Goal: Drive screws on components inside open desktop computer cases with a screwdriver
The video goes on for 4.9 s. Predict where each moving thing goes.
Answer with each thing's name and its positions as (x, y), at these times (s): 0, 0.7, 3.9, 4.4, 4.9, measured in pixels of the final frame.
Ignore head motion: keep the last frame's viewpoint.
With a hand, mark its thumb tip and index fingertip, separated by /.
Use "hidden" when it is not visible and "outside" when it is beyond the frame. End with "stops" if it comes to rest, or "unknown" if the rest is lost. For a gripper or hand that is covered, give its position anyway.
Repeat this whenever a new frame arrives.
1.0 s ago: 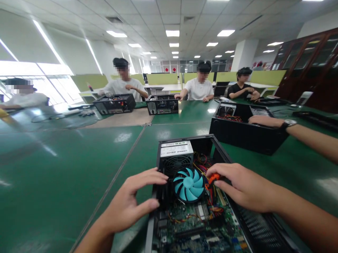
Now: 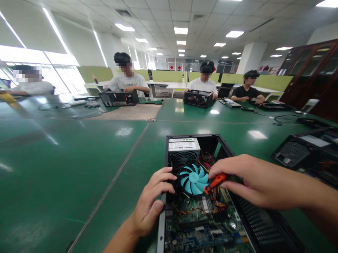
orange and black screwdriver: (215, 183) (181, 189) hidden hidden (253, 197)
black computer case with teal fan: (206, 197) (201, 202) (86, 89) stops
black computer case with red and yellow memory slots: (312, 156) (312, 156) (246, 143) (219, 179) (224, 196)
left hand: (162, 207)/(174, 196) (160, 216)/(175, 196) (225, 132)/(224, 128) (239, 230)/(223, 217) (206, 249)/(210, 213)
right hand: (222, 187)/(207, 187) (189, 191)/(185, 194) unknown

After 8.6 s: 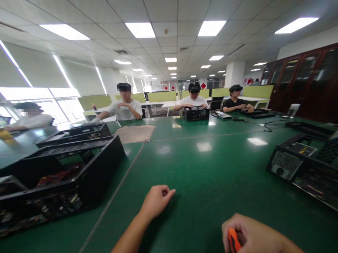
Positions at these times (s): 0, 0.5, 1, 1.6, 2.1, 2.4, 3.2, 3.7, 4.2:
orange and black screwdriver: (234, 240) (222, 236) (220, 241) hidden hidden hidden (205, 169) (204, 170) (187, 175)
black computer case with dark fan and red card: (307, 169) (307, 169) (307, 169) (307, 169) (212, 164) (214, 173) (200, 207) (200, 204) (198, 204)
left hand: (175, 190)/(169, 199) (183, 203)/(176, 216) (180, 200)/(174, 214) (180, 197)/(176, 204) (233, 217)/(221, 195) (219, 221)/(206, 214) outside outside outside
right hand: outside (209, 246)/(205, 246) (210, 250)/outside (229, 241)/(219, 237) (266, 124)/(249, 128) unknown

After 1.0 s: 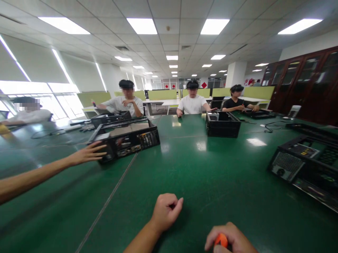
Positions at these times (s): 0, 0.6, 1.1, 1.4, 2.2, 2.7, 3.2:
orange and black screwdriver: (221, 240) hidden hidden hidden (207, 168) (206, 169) (189, 174)
black computer case with dark fan and red card: (307, 169) (307, 169) (214, 163) (217, 172) (203, 207) (203, 204) (202, 203)
left hand: (181, 199)/(174, 212) (181, 196)/(177, 203) (236, 217)/(223, 194) (221, 221)/(208, 213) outside outside outside
right hand: (212, 250)/outside (231, 241)/(221, 237) (271, 124)/(253, 127) unknown

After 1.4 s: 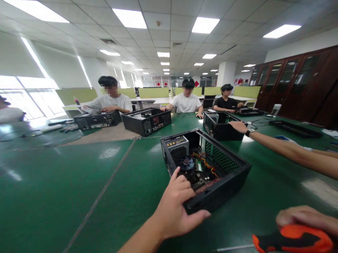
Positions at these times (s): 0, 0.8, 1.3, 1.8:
orange and black screwdriver: hidden (196, 164) (195, 165) (178, 171)
black computer case with dark fan and red card: (205, 167) (204, 204) stops
left hand: (208, 213)/(197, 207) outside outside outside

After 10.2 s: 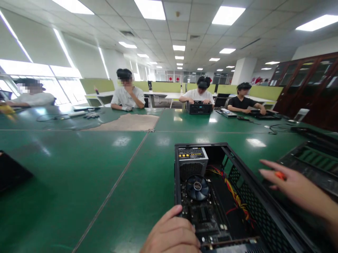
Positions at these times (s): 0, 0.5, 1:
black computer case with dark fan and dark motherboard: (222, 200) (98, 186) (42, 174)
right hand: (266, 171)/(258, 164) (146, 189)/(149, 180) (278, 182)/(260, 170)

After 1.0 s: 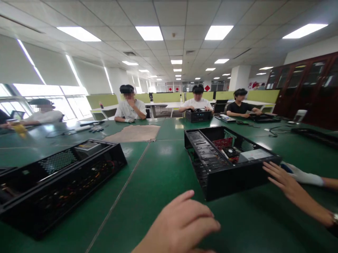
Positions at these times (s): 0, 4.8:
black computer case with red and yellow memory slots: (230, 160) (180, 176)
left hand: (210, 233)/(217, 217) (168, 228)/(182, 206)
right hand: (275, 183)/(257, 171) (203, 208)/(207, 206)

